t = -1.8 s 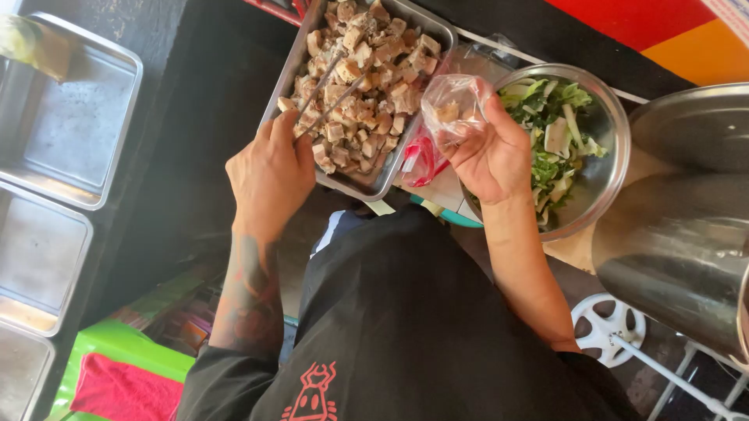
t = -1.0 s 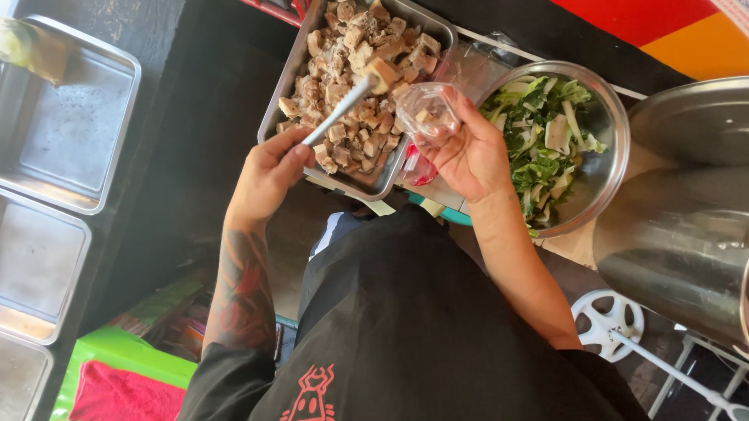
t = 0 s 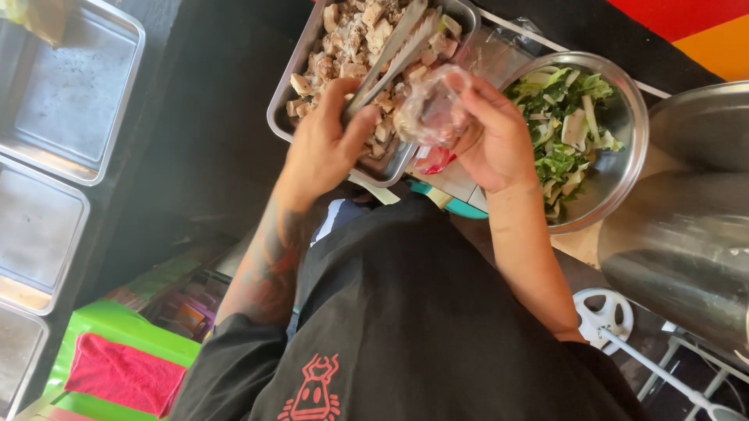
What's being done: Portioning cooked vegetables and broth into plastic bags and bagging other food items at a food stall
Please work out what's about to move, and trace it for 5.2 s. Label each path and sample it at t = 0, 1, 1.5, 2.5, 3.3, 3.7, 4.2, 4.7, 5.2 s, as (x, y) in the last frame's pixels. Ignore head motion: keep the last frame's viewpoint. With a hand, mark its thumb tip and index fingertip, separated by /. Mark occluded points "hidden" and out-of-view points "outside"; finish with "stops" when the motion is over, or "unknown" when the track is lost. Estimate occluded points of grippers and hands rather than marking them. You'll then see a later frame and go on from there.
metal tongs: (389, 61) (355, 131) (395, 126) (385, 141) (434, 136) (489, 140) (518, 147) (593, 164) (643, 196)
clear plastic bag: (433, 108) (465, 109) (437, 112) (478, 95) (474, 127) (606, 166) (634, 195) (626, 189) (624, 187)
pale vegetable stalk with leaf: hidden hidden hidden hidden hidden hidden hidden (665, 122) (710, 194)
left hand: (372, 110)/(361, 93) (329, 154)/(332, 144) (360, 147)/(361, 130) (358, 158)/(358, 160) (395, 155)/(395, 141) (455, 156)/(462, 137) (492, 157)/(488, 149) (547, 179)/(557, 169) (598, 202)/(585, 202)
right hand: (468, 96)/(454, 82) (496, 102)/(484, 85) (465, 99)/(446, 84) (518, 83)/(508, 61) (510, 115)/(496, 97) (652, 173)/(649, 147) (678, 204)/(675, 181) (662, 194)/(658, 173) (661, 189)/(664, 166)

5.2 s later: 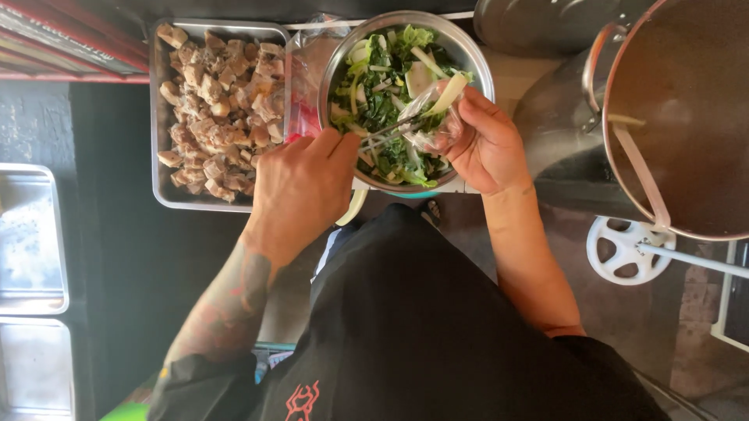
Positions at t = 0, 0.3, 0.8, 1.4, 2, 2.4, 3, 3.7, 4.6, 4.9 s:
metal tongs: (392, 129) (396, 135) (362, 113) (348, 78) (334, 108) (368, 123) (352, 124) (351, 116) (391, 120) (397, 111)
clear plastic bag: (433, 120) (430, 123) (452, 113) (462, 112) (460, 104) (460, 106) (458, 106) (453, 105) (412, 115) (426, 109)
pale vegetable stalk with leaf: (445, 99) (441, 102) (461, 100) (467, 106) (464, 97) (465, 100) (464, 99) (459, 98) hidden hidden
left hand: (351, 154)/(348, 158) (358, 163)/(345, 163) (331, 147)/(326, 134) (324, 87)/(329, 98) (313, 129)/(307, 121) (355, 147)/(355, 142) (343, 149)/(336, 140) (326, 144)/(328, 137) (362, 151)/(363, 141) (346, 147)/(349, 137)
right hand: (465, 106)/(452, 86) (457, 110)/(441, 89) (486, 104)/(475, 81) (493, 106)/(481, 83) (489, 97)/(479, 72) (491, 101)/(480, 75) (494, 101)/(484, 76) (487, 101)/(476, 77) (440, 113)/(424, 89) (457, 100)/(443, 77)

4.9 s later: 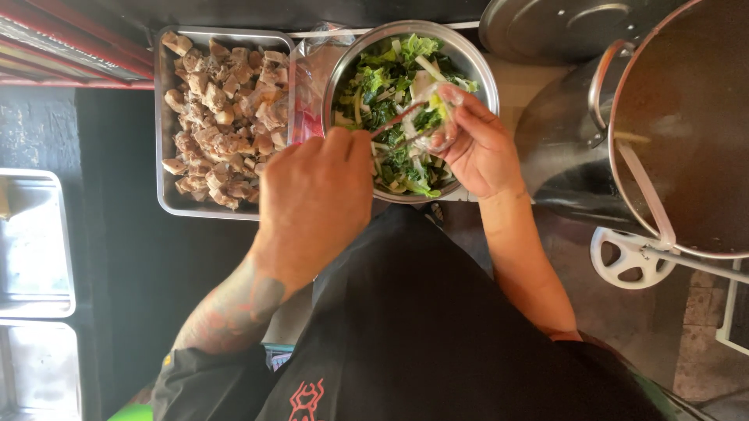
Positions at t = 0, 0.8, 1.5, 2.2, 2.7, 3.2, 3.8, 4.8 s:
metal tongs: (401, 127) (378, 134) (413, 131) (366, 137) (340, 140) hidden hidden (443, 140)
clear plastic bag: (431, 119) (484, 125) (474, 130) (459, 123) (504, 127) (502, 131) (505, 137) (473, 138)
left hand: (351, 163)/(353, 152) (359, 152)/(349, 150) (372, 155)/(382, 140) (346, 139)/(354, 156) (312, 156)/(311, 150) (369, 120)/(371, 115) (405, 151)/(404, 149) (396, 165)/(402, 154)
right hand: (462, 111)/(448, 88) (528, 100)/(509, 110) (502, 109)/(488, 101) (492, 110)/(477, 98) (544, 114)/(529, 114) (541, 119)/(525, 115) (548, 126)/(529, 115) (512, 129)/(497, 110)

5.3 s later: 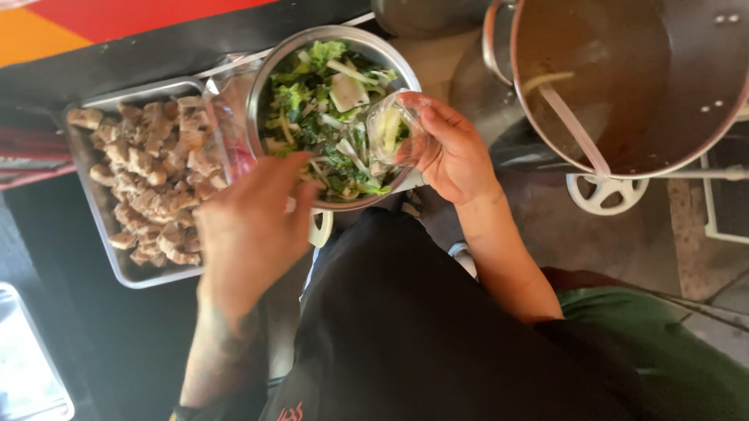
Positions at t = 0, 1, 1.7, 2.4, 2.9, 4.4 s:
metal tongs: (318, 173) (318, 163) (312, 174) (309, 159) (330, 169) (339, 134)
clear plastic bag: (396, 130) (454, 114) (443, 112) (441, 115) (428, 112) (441, 105)
left hand: (307, 179)/(308, 155) (284, 171)/(295, 174) (277, 190)/(288, 190) (297, 162)/(293, 161) (300, 186)/(311, 186) (317, 145)/(306, 160)
right hand: (426, 114)/(402, 101) (509, 97)/(491, 73) (495, 93)/(482, 84) (489, 96)/(478, 88) (477, 94)/(456, 71) (491, 90)/(480, 64)

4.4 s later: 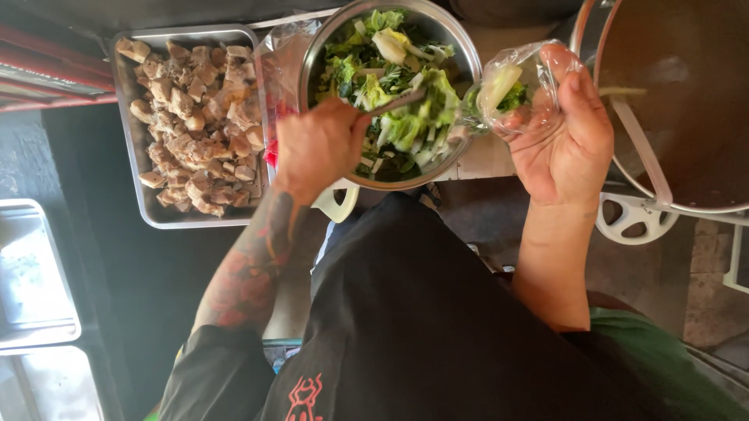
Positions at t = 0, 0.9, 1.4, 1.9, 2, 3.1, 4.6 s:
metal tongs: (392, 105) (362, 117) hidden hidden hidden hidden hidden
clear plastic bag: (511, 91) (503, 87) (500, 93) (489, 96) (485, 95) (490, 91) (498, 97)
left hand: (368, 113)/(353, 127) (360, 126)/(334, 127) (360, 125)/(338, 126) (310, 136)/(307, 153) (314, 129)/(307, 146) (324, 140)/(322, 138) (336, 128)/(322, 127)
right hand: (571, 83)/(567, 53) (557, 80)/(552, 60) (557, 86)/(547, 58) (546, 83)/(520, 54) (542, 81)/(519, 50) (551, 80)/(528, 49) (555, 90)/(535, 58)

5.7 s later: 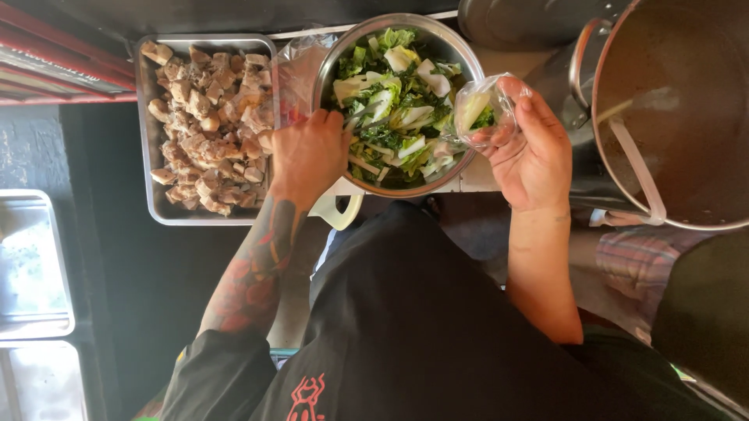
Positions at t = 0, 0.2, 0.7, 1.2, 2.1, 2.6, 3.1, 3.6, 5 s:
metal tongs: (355, 122) (355, 107) (368, 88) (413, 122) (363, 117) (375, 135) stops
clear plastic bag: (482, 112) (478, 115) (470, 116) (470, 119) (486, 115) (620, 113) outside outside outside
ladle with white handle: (637, 168) (637, 168) (637, 168) (637, 168) (637, 168) (641, 173) (645, 178) (646, 171) (646, 83)
left hand: (346, 138)/(335, 135) (342, 124)/(329, 117) (339, 116)/(338, 111) (379, 140)/(374, 135) (350, 136)/(339, 128) (371, 147)/(356, 129) (615, 149)/(622, 148) (655, 165)/(650, 170) (690, 57)/(672, 44)
right hand: (526, 106)/(511, 80) (523, 108)/(507, 81) (515, 108)/(499, 81) (503, 108)/(490, 86) (531, 113)/(524, 85) (694, 116)/(697, 103) outside outside outside

